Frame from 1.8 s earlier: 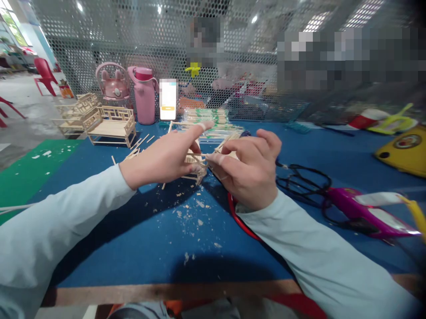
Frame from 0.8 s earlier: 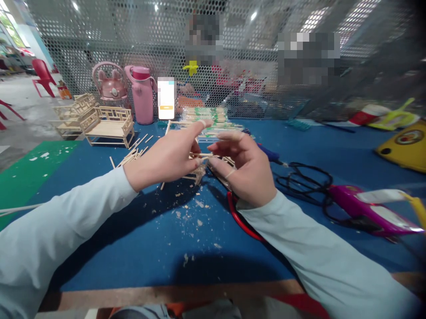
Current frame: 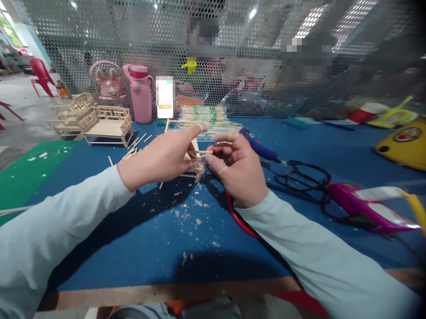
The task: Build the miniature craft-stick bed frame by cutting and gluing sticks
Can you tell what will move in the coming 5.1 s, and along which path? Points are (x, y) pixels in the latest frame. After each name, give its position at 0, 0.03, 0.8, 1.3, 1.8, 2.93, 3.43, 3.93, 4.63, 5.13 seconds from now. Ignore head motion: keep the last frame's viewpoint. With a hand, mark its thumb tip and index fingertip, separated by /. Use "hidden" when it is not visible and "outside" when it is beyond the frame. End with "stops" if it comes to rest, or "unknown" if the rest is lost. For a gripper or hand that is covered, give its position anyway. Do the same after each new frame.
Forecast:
unfinished craft-stick bed frame: (186, 159) (186, 160) (183, 153) stops
blue hot glue gun: (258, 147) (258, 147) (258, 147) (249, 141) (285, 131) hidden hidden (270, 176) (254, 180) (249, 178)
left hand: (187, 159)/(206, 129) (187, 159)/(207, 129) (172, 131)/(179, 90) (155, 162)/(153, 144) (162, 172)/(162, 154) stops
right hand: (204, 156)/(213, 141) (204, 156)/(213, 141) (287, 118)/(268, 124) (238, 150)/(245, 143) (262, 139)/(263, 134) unknown

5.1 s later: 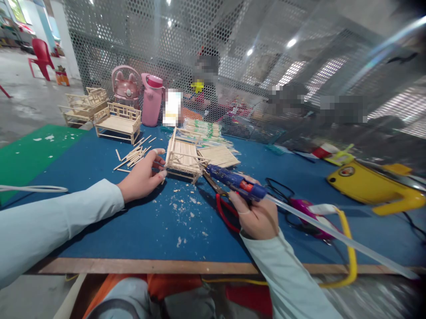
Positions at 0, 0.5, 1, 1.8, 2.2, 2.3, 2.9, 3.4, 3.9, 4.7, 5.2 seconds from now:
unfinished craft-stick bed frame: (184, 157) (184, 157) (184, 157) (184, 157) (184, 157) (184, 157) (184, 158) (187, 152) (187, 147) (191, 146) (190, 150)
blue hot glue gun: (238, 183) (242, 182) (237, 180) (238, 184) (238, 183) (239, 184) (244, 152) (231, 151) stops
left hand: (165, 172)/(166, 155) (165, 172)/(165, 155) (165, 172)/(166, 156) (165, 173)/(165, 155) (165, 173)/(166, 155) (165, 173)/(167, 155) (165, 173)/(164, 165) (169, 160)/(165, 150) (170, 152)/(165, 143) (173, 149)/(171, 140) (172, 156)/(170, 147)
right hand: (229, 190)/(227, 176) (231, 189)/(231, 175) (228, 187)/(228, 172) (229, 191)/(230, 176) (230, 190)/(230, 175) (231, 190)/(232, 176) (240, 158)/(250, 150) (241, 149)/(243, 150) (226, 209)/(224, 214) (174, 182)/(166, 177) (176, 181)/(171, 182)

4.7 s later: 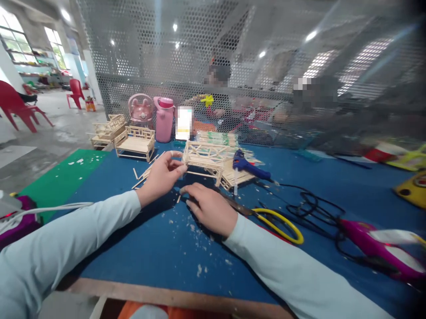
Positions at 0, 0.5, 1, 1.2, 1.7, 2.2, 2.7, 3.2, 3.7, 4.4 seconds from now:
unfinished craft-stick bed frame: (204, 162) (203, 166) (199, 175) stops
short wooden stick piece: (178, 198) (187, 200) (223, 179) (221, 180) (220, 181) (220, 182) (221, 183) (220, 183) (213, 220) (208, 228)
left hand: (186, 167)/(183, 158) (185, 174)/(182, 165) (182, 187)/(180, 176) (183, 188)/(180, 177) (183, 189)/(180, 177) (183, 190)/(181, 177) (182, 190)/(181, 178) (177, 192)/(177, 175) (213, 225)/(213, 234) (203, 230)/(204, 237)
right hand: (189, 200)/(181, 195) (191, 200)/(186, 201) (229, 179)/(225, 181) (229, 183)/(225, 186) (230, 183)/(223, 188) (228, 184)/(224, 189) (229, 186)/(224, 189) (232, 186)/(226, 189) (218, 224)/(214, 231) (241, 226)/(235, 205)

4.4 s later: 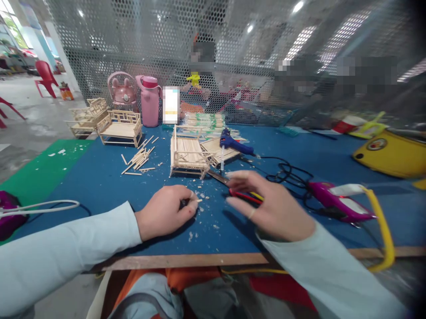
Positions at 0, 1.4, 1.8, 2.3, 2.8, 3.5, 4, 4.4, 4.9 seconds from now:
blue-handled cutting pliers: hidden hidden (253, 186) (225, 182) (217, 197) (215, 204) (216, 209) (213, 207) (215, 192)
short wooden stick piece: (198, 201) (217, 214) (228, 243) (195, 178) (197, 186) hidden hidden hidden hidden
left hand: (194, 203)/(195, 209) (213, 217)/(216, 220) (227, 244)/(225, 258) (202, 181)/(199, 192) (203, 191)/(202, 204) (207, 201)/(194, 219) (207, 200)/(205, 220) (205, 195)/(195, 220) (203, 192)/(189, 215)

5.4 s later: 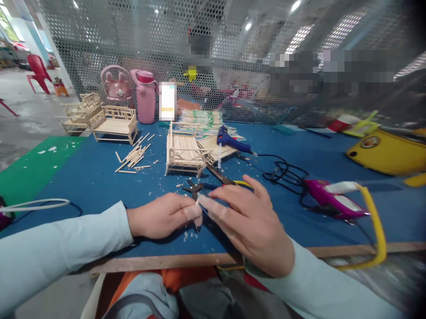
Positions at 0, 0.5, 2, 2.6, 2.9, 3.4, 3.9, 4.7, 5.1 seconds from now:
unfinished craft-stick bed frame: (184, 152) (184, 152) (195, 155) (195, 156) (194, 156) (194, 155) (193, 150) stops
short wooden stick piece: (198, 201) hidden (207, 159) (207, 159) (208, 160) (208, 160) (209, 162) (208, 158) (207, 158)
left hand: (203, 205)/(197, 225) (207, 194)/(203, 217) (193, 159)/(216, 127) (199, 156)/(216, 138) (201, 156)/(215, 140) (198, 157)/(213, 142) (195, 159)/(200, 155) (194, 154)/(197, 138) (190, 155)/(203, 134)
right hand: (215, 207)/(200, 198) (208, 189)/(203, 194) (212, 159)/(213, 166) (211, 160)/(213, 161) (211, 162)/(214, 166) (214, 161)/(212, 167) (214, 166)/(211, 169) (214, 159)/(214, 155) (217, 162)/(206, 160)

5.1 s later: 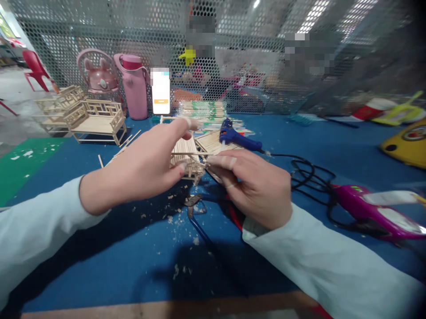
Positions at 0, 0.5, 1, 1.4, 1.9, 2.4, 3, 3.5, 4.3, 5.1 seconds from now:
unfinished craft-stick bed frame: (184, 153) (189, 158) stops
left hand: (182, 160)/(198, 131) (191, 162)/(213, 136) (196, 159)/(210, 136) (195, 159)/(208, 136) (196, 158)/(207, 140) (200, 159)/(196, 158) (198, 159)/(198, 158) (196, 163)/(190, 162) (196, 161)/(192, 160) (189, 161)/(190, 162)
right hand: (217, 167)/(202, 166) (208, 162)/(203, 161) (209, 165)/(202, 162) (212, 162)/(208, 161) (212, 166)/(203, 162) (210, 164)/(203, 162) (203, 162)/(211, 149) (206, 161)/(212, 144) (210, 165)/(200, 164) (208, 163)/(201, 162)

